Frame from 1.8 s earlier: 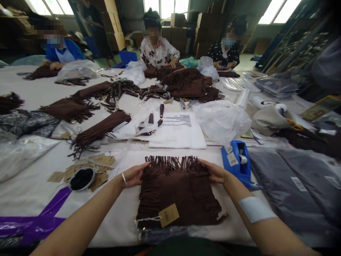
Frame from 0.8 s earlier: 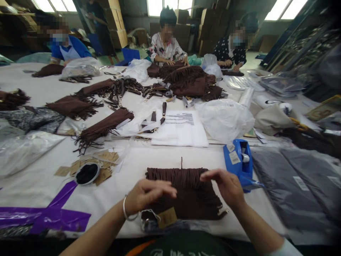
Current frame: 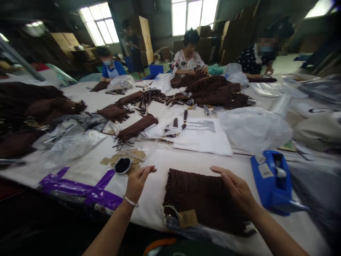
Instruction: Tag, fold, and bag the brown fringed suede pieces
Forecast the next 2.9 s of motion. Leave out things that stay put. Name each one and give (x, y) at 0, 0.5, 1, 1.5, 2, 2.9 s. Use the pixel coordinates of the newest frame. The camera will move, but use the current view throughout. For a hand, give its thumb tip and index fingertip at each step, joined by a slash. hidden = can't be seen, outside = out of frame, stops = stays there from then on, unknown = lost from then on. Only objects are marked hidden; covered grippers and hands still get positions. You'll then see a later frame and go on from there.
left hand: (150, 171)/(154, 169) (125, 165)/(126, 166) (187, 145)/(187, 143) (194, 146)/(195, 145) (194, 139)/(193, 142) (184, 150)/(185, 150)
right hand: (221, 180)/(211, 174) (193, 192)/(188, 179) (193, 190)/(189, 177) (192, 189)/(189, 175) (194, 186)/(190, 174) (242, 164)/(241, 155)

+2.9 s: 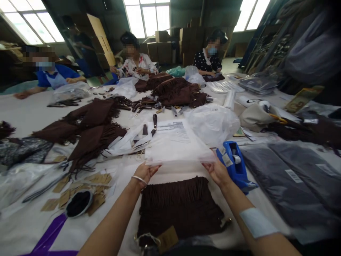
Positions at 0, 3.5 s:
translucent plastic bag with printed text: (176, 144) (183, 199)
left hand: (154, 162)/(156, 161) (141, 243)/(147, 227)
right hand: (209, 161)/(207, 153) outside

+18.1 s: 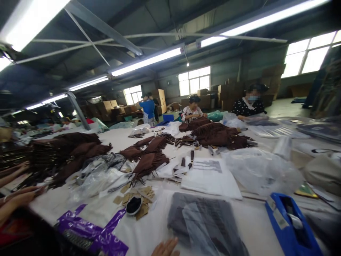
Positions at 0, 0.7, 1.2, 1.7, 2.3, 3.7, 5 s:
translucent plastic bag with printed text: (201, 228) (201, 228) (206, 236) (203, 244) (204, 238) (202, 240) (196, 238)

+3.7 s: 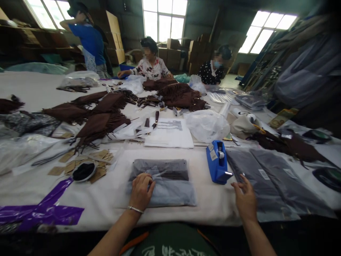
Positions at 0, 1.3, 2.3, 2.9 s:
left hand: (154, 182)/(152, 184) (149, 185)/(151, 184) (167, 201)/(170, 198) (138, 193)/(138, 184)
right hand: (236, 185)/(244, 179) (168, 184)/(170, 179) (176, 197)/(173, 187) (160, 196)/(163, 200)

